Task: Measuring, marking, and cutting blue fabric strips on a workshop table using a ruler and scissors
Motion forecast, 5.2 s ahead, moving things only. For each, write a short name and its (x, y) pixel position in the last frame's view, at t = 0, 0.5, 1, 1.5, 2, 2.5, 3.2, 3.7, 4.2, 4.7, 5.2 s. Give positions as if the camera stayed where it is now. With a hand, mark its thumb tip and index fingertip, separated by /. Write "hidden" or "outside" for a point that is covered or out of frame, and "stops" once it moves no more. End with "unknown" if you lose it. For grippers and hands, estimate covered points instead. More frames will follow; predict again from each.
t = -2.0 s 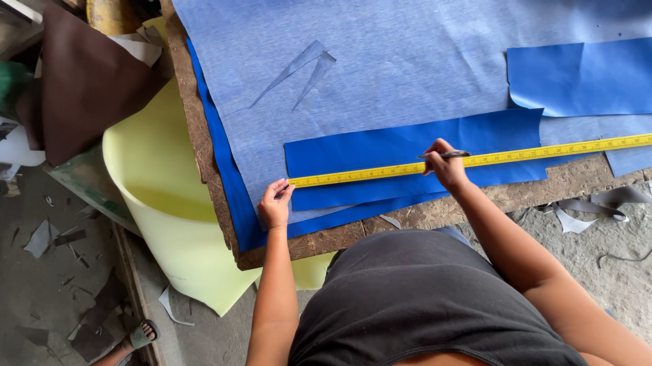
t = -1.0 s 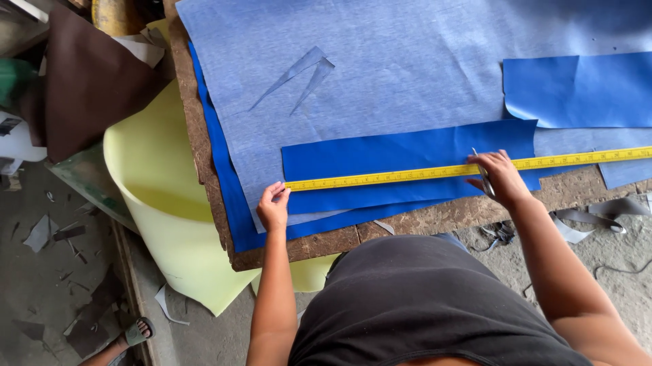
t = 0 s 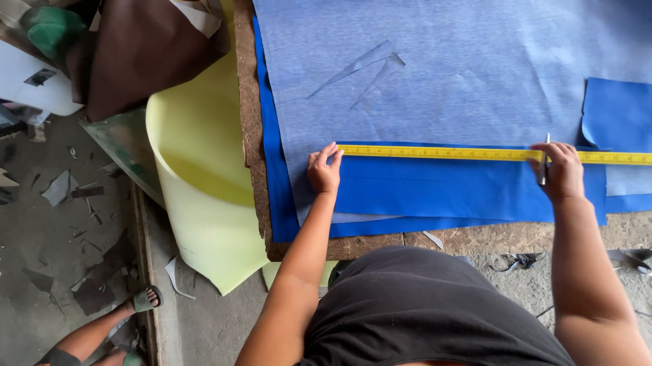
long yellow ruler: (520, 156) (503, 158) (503, 159) (514, 160) (523, 161) (530, 160) (545, 162) (558, 159) (585, 177) (552, 212) (514, 244)
black pen: (545, 161) (387, 142) (411, 138) (418, 143) (452, 138) (462, 145) (500, 146) (521, 149) (535, 127) (574, 217) (564, 258)
left hand: (341, 150)/(335, 142) (342, 151)/(335, 144) (343, 152)/(336, 145) (343, 153)/(337, 145) (344, 153)/(337, 146) (345, 153)/(338, 146) (346, 153)/(340, 145) (347, 154)/(346, 142) (371, 184)/(375, 175) (368, 224)/(371, 217) (345, 221)/(340, 209)
right hand: (525, 155)/(530, 145) (367, 142)/(366, 142) (388, 138)/(385, 137) (399, 143)/(396, 144) (430, 137)/(425, 140) (443, 144)/(439, 146) (479, 145)/(473, 147) (508, 136)/(503, 132) (520, 123)/(521, 117) (559, 215)/(559, 206) (549, 252)/(552, 242)

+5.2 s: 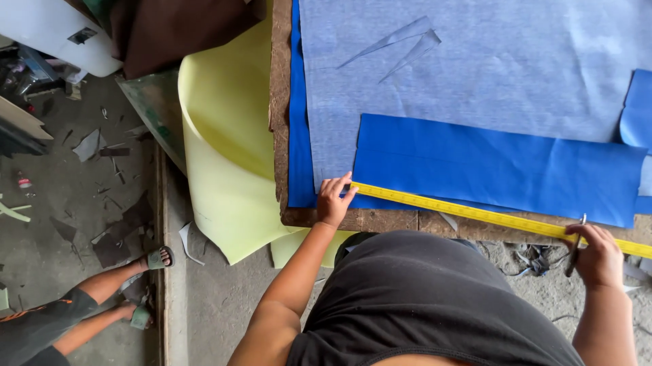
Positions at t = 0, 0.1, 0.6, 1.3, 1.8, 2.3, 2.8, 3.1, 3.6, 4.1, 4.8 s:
long yellow ruler: (525, 224) (522, 224) (517, 217) (514, 218) (518, 218) (521, 219) (531, 220) (536, 221) (540, 221) (550, 223) (576, 226)
black pen: (576, 246) (577, 247) (568, 233) (398, 186) (429, 187) (433, 189) (472, 198) (472, 200) (502, 205) (512, 210) (545, 232)
left hand: (356, 187)/(352, 173) (356, 188)/(351, 174) (354, 185)/(349, 174) (355, 186)/(350, 174) (356, 185)/(351, 174) (357, 186)/(351, 173) (358, 185)/(352, 174) (358, 185)/(352, 175) (358, 185)/(352, 174) (359, 185)/(353, 173) (366, 172)/(351, 161)
right hand: (561, 239)/(565, 229) (562, 240)/(566, 230) (550, 229)/(558, 214) (373, 185)/(374, 187) (405, 183)/(404, 185) (413, 188)/(411, 189) (448, 193)/(445, 195) (451, 195)/(448, 196) (475, 199)/(472, 199) (487, 202)/(483, 202) (524, 215)/(527, 205)

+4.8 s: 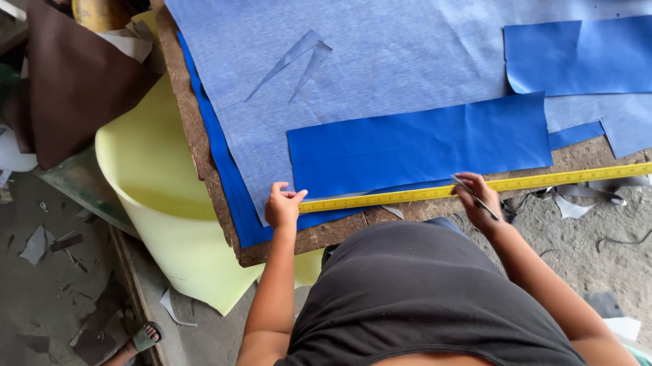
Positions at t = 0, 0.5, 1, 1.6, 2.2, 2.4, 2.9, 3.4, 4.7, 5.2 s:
long yellow ruler: (499, 185) (499, 185) (496, 185) (477, 163) (564, 106) (504, 130) (459, 164) (458, 180) (433, 170) (408, 160)
black pen: (476, 198) (446, 186) (497, 195) (501, 188) (592, 201) (552, 184) (440, 165) (442, 181) (378, 125) (353, 113)
blue fabric strip: (419, 147) (421, 145) (408, 143) (396, 116) (396, 124) (388, 138) (387, 159) stops
left hand: (306, 192)/(289, 186) (304, 192)/(289, 186) (279, 171)/(279, 171) (391, 155)/(397, 154) (427, 124)/(406, 93) (421, 168)/(418, 132) (381, 165)/(359, 145) (360, 138)/(325, 120) stops
right hand: (453, 188)/(453, 178) (425, 182)/(422, 181) (475, 196)/(476, 179) (490, 180)/(488, 173) (559, 188)/(563, 177) (530, 175)/(525, 167) (429, 163)/(433, 152) (430, 176)/(433, 169) (361, 126)/(360, 127) (337, 114)/(335, 114)

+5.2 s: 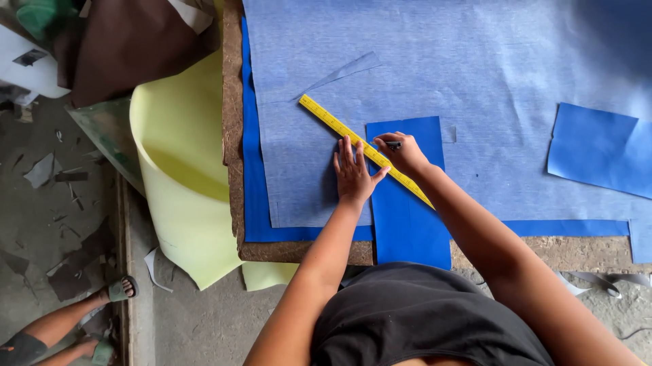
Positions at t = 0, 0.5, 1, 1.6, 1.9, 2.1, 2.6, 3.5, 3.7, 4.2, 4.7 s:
long yellow ruler: (433, 206) (471, 236) (467, 266) (463, 261) (438, 247) (436, 245) (467, 261) (467, 260) (465, 249) (464, 243) (430, 225)
black pen: (392, 144) (437, 187) (441, 241) (440, 229) (399, 193) (395, 191) (436, 239) (442, 237) (443, 234) (445, 226) (396, 177)
blue fabric strip: (410, 196) (410, 196) (410, 196) (410, 196) (410, 196) (410, 196) (406, 197) (404, 169) stops
left hand: (390, 167)/(360, 141) (390, 170)/(360, 143) (380, 203)/(349, 178) (381, 200)/(352, 174) (381, 199)/(352, 173) (381, 198)/(352, 173) (391, 200)/(385, 175) (380, 188)/(352, 158) stops
right hand: (377, 141)/(375, 140) (422, 187)/(419, 179) (425, 243)/(428, 233) (424, 229)/(425, 215) (387, 188)/(385, 188) (381, 184)/(382, 188) (434, 247)/(427, 242) (437, 242)/(431, 236) (439, 238)/(432, 232) (437, 229)/(431, 219) (383, 170)/(377, 169)

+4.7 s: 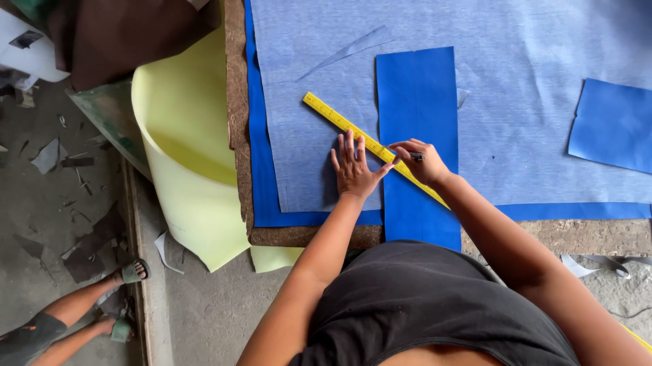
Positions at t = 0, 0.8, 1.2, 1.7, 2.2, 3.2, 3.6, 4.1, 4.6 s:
long yellow ruler: (446, 205) (472, 255) (470, 261) (467, 267) (468, 263) (600, 160) (617, 141) (484, 226) (458, 234)
black pen: (412, 156) (452, 218) (446, 227) (428, 201) (452, 219) (598, 300) (615, 293) (495, 224) (459, 223)
blue fabric strip: (419, 147) (419, 147) (419, 147) (419, 147) (419, 147) (445, 160) (527, 121) (489, 166) (492, 167)
left hand: (393, 166)/(362, 137) (385, 191)/(357, 169) (388, 191)/(360, 166) (388, 188)/(361, 163) (387, 187)/(361, 163) (503, 198)/(507, 204) (439, 112)/(439, 87) (399, 210)/(381, 185) (381, 177)/(351, 150)
right hand: (398, 148)/(391, 147) (437, 231)/(438, 220) (430, 238)/(434, 227) (419, 193)/(411, 190) (436, 210)/(429, 213) (563, 282)/(595, 291) (575, 276)/(608, 281) (473, 228)/(484, 223) (442, 230)/(446, 224)

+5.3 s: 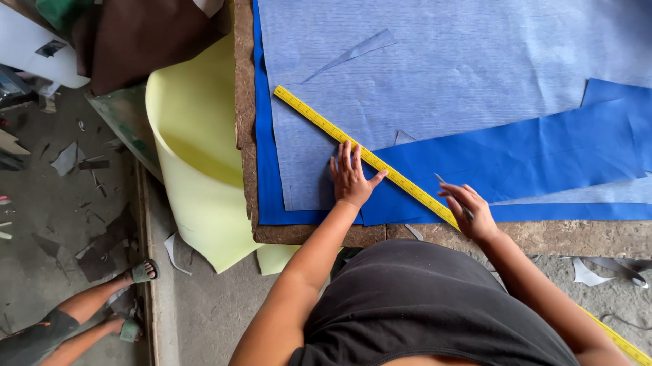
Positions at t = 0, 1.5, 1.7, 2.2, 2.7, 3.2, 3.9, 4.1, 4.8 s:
long yellow ruler: (455, 224) (485, 224) (489, 212) (483, 213) (476, 218) (485, 204) (474, 202) (471, 203) (515, 194)
black pen: (455, 197) (466, 191) (472, 186) (432, 152) (484, 198) (506, 204) (439, 144) (435, 148) (525, 190)
blue fabric strip: (493, 164) (493, 164) (493, 164) (493, 164) (477, 164) (458, 164) stops
left hand: (388, 173)/(358, 145) (414, 167)/(386, 137) (415, 166)/(387, 137) (413, 164)/(387, 138) (395, 163)/(371, 137) (409, 152)/(380, 124) (411, 152)/(382, 124) (411, 153)/(382, 124) (438, 144)/(408, 116)
right hand: (442, 197)/(437, 186) (451, 206)/(453, 193) (457, 201)/(460, 187) (423, 149)/(415, 145) (468, 207)/(465, 198) (487, 214)/(491, 204) (429, 138)/(422, 135) (421, 141)/(416, 141) (506, 199)/(509, 191)

